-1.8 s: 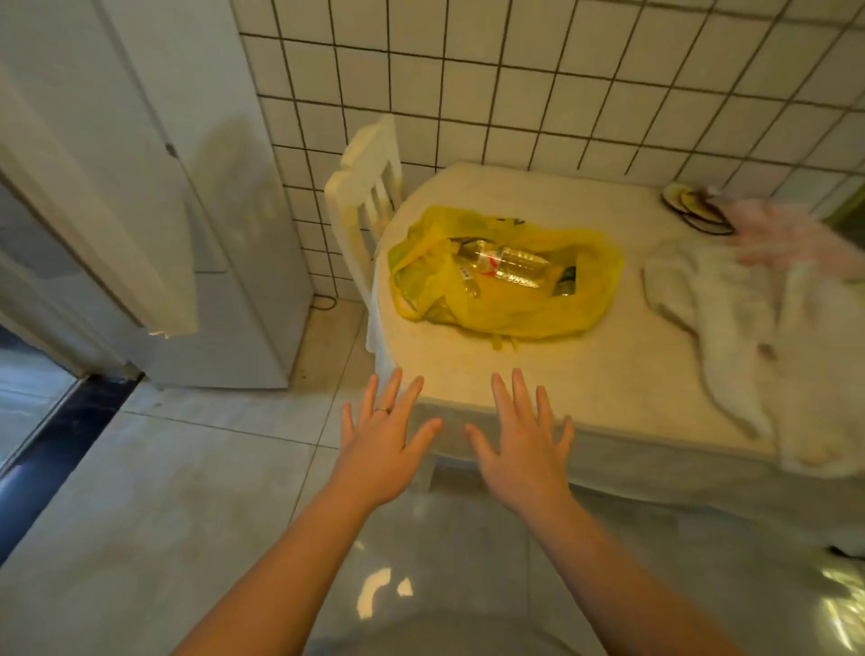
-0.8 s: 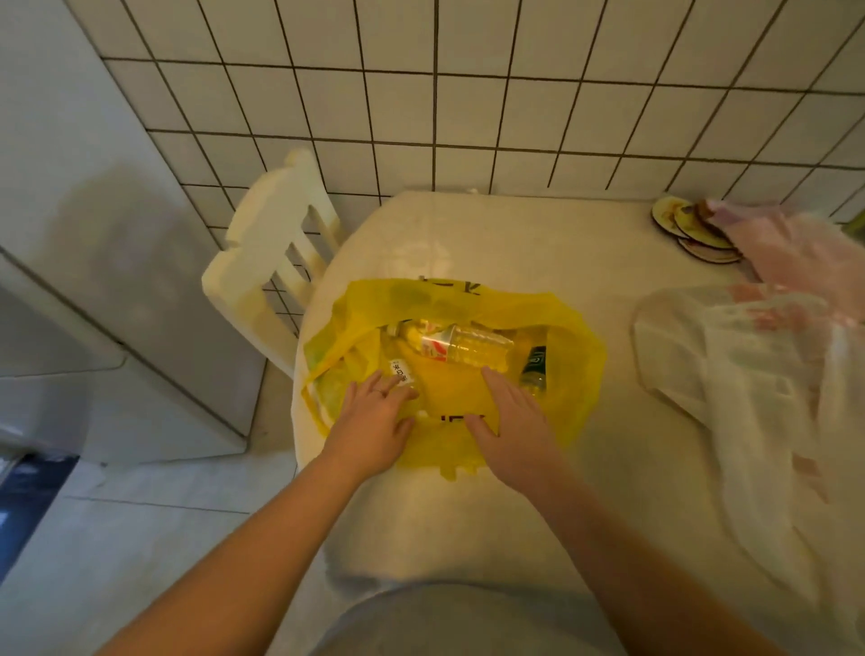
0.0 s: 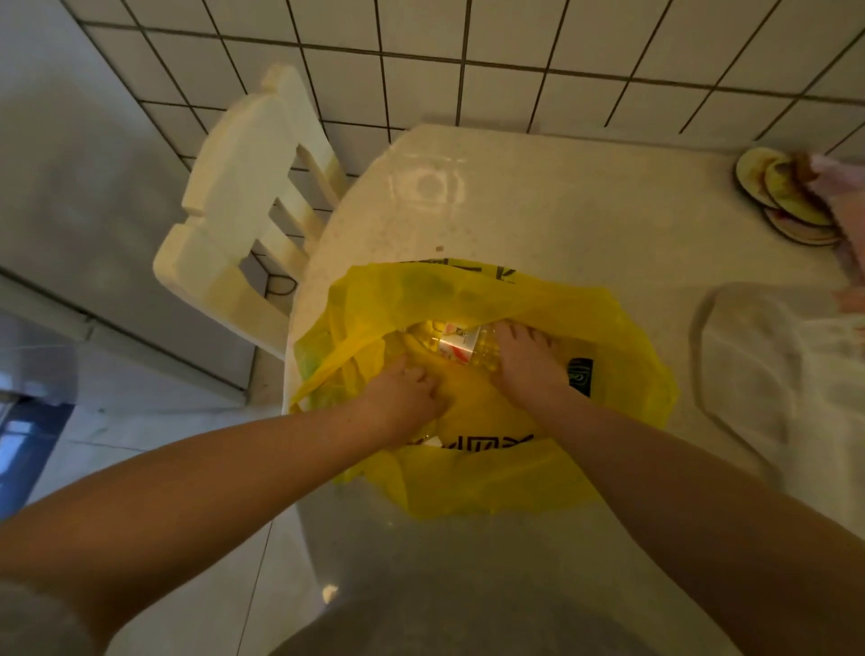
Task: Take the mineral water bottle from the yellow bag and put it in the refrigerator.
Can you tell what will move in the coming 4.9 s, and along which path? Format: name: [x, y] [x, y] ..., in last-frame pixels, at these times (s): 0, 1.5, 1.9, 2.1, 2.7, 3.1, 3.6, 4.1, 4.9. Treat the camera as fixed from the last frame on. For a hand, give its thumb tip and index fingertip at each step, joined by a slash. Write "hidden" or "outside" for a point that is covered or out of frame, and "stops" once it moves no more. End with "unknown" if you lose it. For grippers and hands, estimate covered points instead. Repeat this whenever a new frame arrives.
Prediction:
clear water bottle with white label: [422, 422] outside outside outside hidden hidden outside outside outside
water bottle with red and white label: [476, 346] [601, 643] outside outside hidden outside outside outside outside
left hand: [413, 420]/[446, 393] [355, 612]/[318, 599] outside outside outside outside outside outside outside
right hand: [495, 373]/[496, 330] outside/[518, 553] outside outside outside outside outside outside outside

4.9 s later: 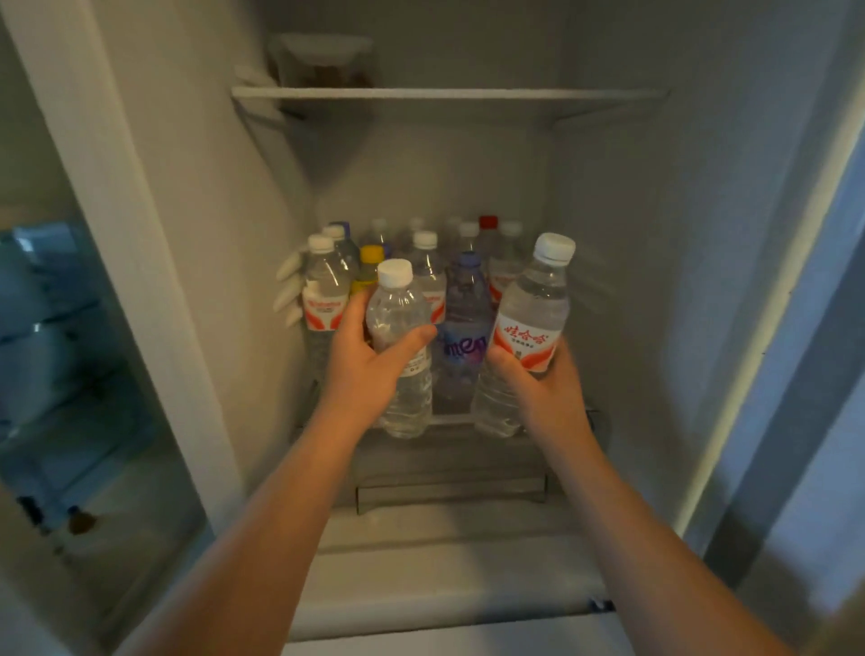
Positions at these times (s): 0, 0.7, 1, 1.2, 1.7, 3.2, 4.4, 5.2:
clear water bottle with white label: [401, 352] [343, 333] [334, 325] [331, 326] [316, 323] [329, 409] hidden hidden
water bottle with red and white label: [524, 338] [523, 318] [522, 318] [523, 316] [511, 301] [598, 362] hidden hidden
left hand: [428, 331]/[402, 291] [375, 321]/[330, 280] [375, 371]/[310, 320] [366, 386]/[325, 354] [337, 389]/[333, 392] outside unknown
right hand: [490, 353]/[513, 326] [499, 331]/[511, 304] [496, 370]/[507, 340] [494, 380]/[516, 364] [497, 354]/[504, 342] outside unknown

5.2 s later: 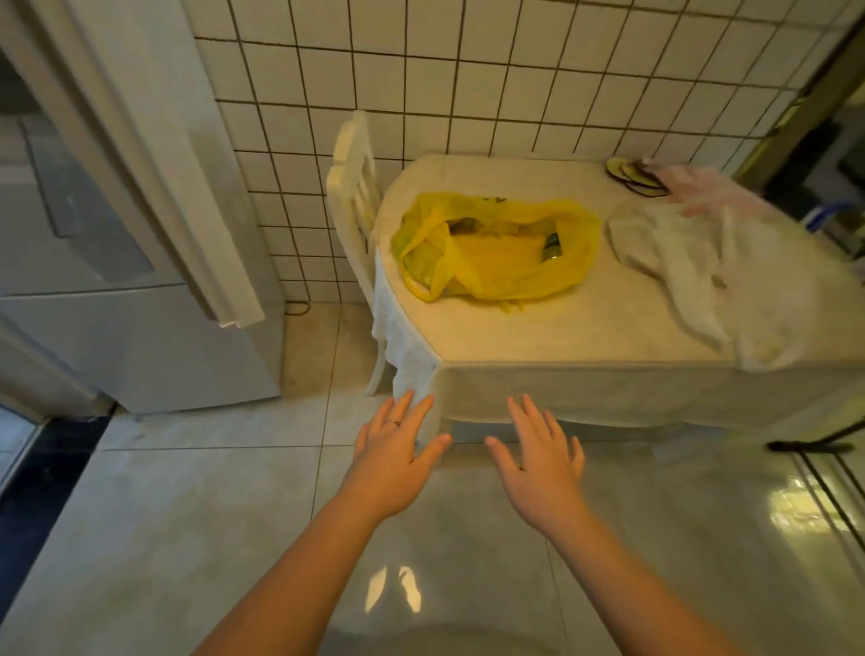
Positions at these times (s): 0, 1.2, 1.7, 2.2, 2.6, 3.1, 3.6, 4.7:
purple-capped water bottle with colorful label: [459, 226] [459, 226] [459, 226] [459, 226] [459, 226] [459, 222] [467, 177] [465, 325]
water bottle with red and white label: hidden hidden hidden [504, 178] [504, 178] [504, 196] [522, 157] [586, 281]
left hand: [446, 431]/[429, 390] [487, 235]/[478, 206] [446, 206]/[449, 195] [428, 196]/[428, 197] [448, 189]/[448, 175] [462, 226]/[455, 206] [478, 186]/[461, 163] [471, 322]/[473, 330]
right hand: [491, 434]/[511, 394] [521, 229]/[530, 204] [507, 219]/[506, 201] [522, 190]/[512, 192] [506, 192]/[498, 174] [502, 225]/[500, 208] [514, 195]/[520, 168] [568, 293]/[553, 301]

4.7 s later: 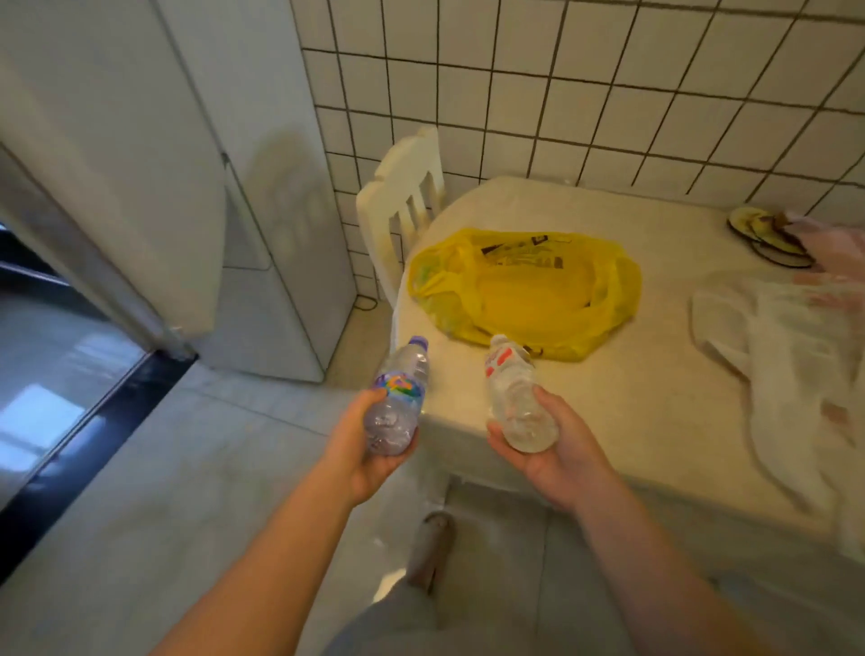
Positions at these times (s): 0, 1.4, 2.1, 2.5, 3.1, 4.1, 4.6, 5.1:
purple-capped water bottle with colorful label: [399, 395] outside outside outside outside outside outside outside
water bottle with red and white label: [516, 392] outside outside outside outside outside stops
left hand: [392, 396]/[407, 402] outside outside outside outside [79, 21]/[50, 0] [71, 21]/[49, 11] [77, 77]/[73, 52]
right hand: [524, 391]/[510, 394] outside outside outside outside [95, 18]/outside [93, 18]/[99, 6] [92, 82]/[105, 46]

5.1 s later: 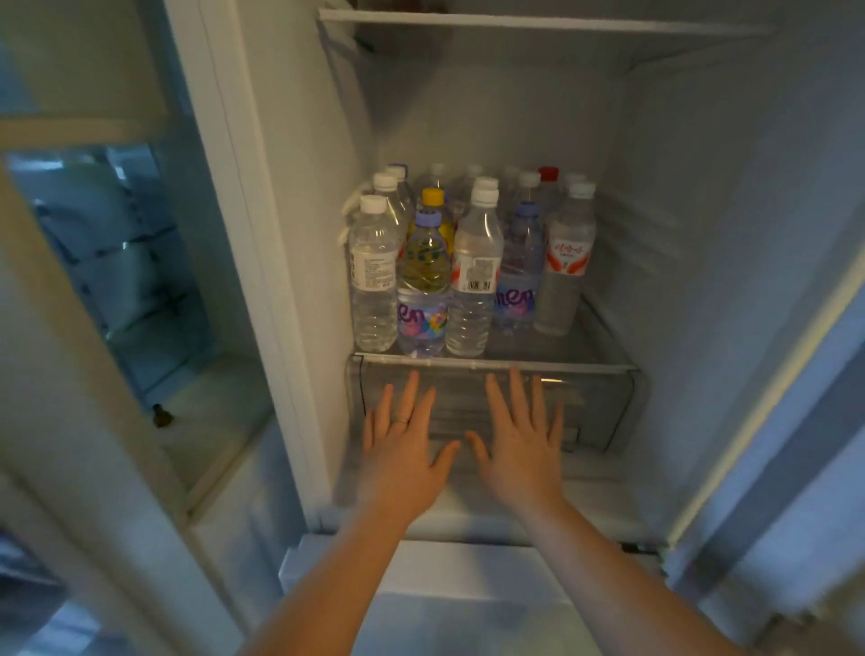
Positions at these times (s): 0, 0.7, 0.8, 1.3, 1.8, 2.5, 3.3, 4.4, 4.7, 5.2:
left hand: [457, 437]/[432, 387] outside outside unknown
right hand: [466, 434]/[490, 379] outside outside unknown

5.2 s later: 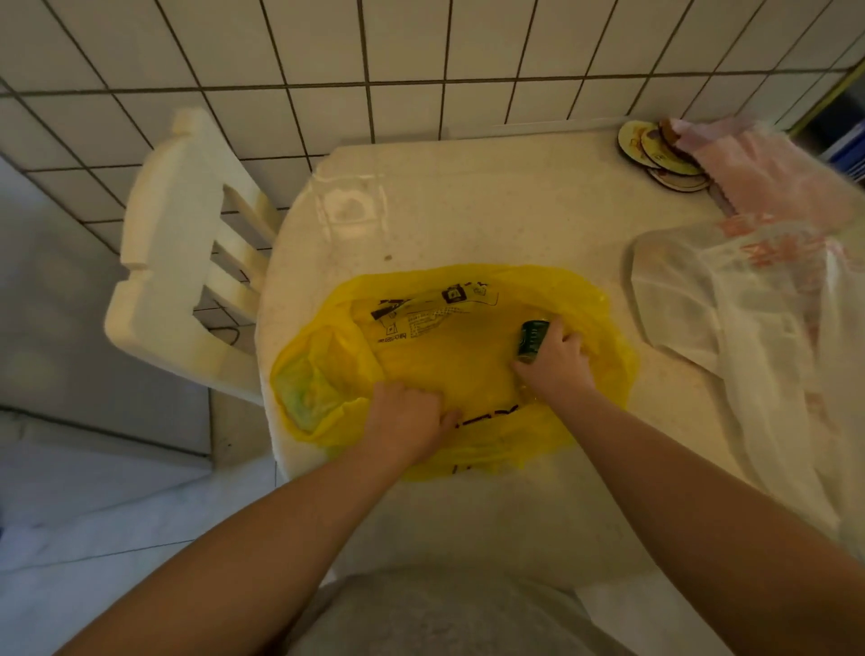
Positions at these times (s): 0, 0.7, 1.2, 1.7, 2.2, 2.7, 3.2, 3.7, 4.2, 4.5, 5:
yellow plastic bag: [453, 368] [424, 384] [402, 382] [402, 382] [402, 382] [402, 382] [402, 382] [402, 382] [402, 382] [402, 382] hidden
water bottle with green label: [534, 345] [429, 352] [399, 357] [442, 301] [484, 255] [504, 314] [509, 575] outside outside hidden hidden
purple-capped water bottle with colorful label: [304, 392] [304, 392] [319, 397] [330, 372] [335, 376] [327, 457] outside outside outside hidden hidden
left hand: [460, 409]/[430, 416] [307, 393]/[291, 385] [311, 426]/[333, 380] [335, 384]/[332, 344] [368, 395]/[335, 369] [359, 452]/[320, 450] [342, 650]/[359, 635] outside outside unknown
right hand: [511, 361]/[556, 324] [418, 383]/[452, 330] [387, 396]/[416, 341] [423, 334]/[430, 307] [444, 278]/[449, 261] [468, 337]/[469, 301] [496, 652]/[481, 568] outside unknown

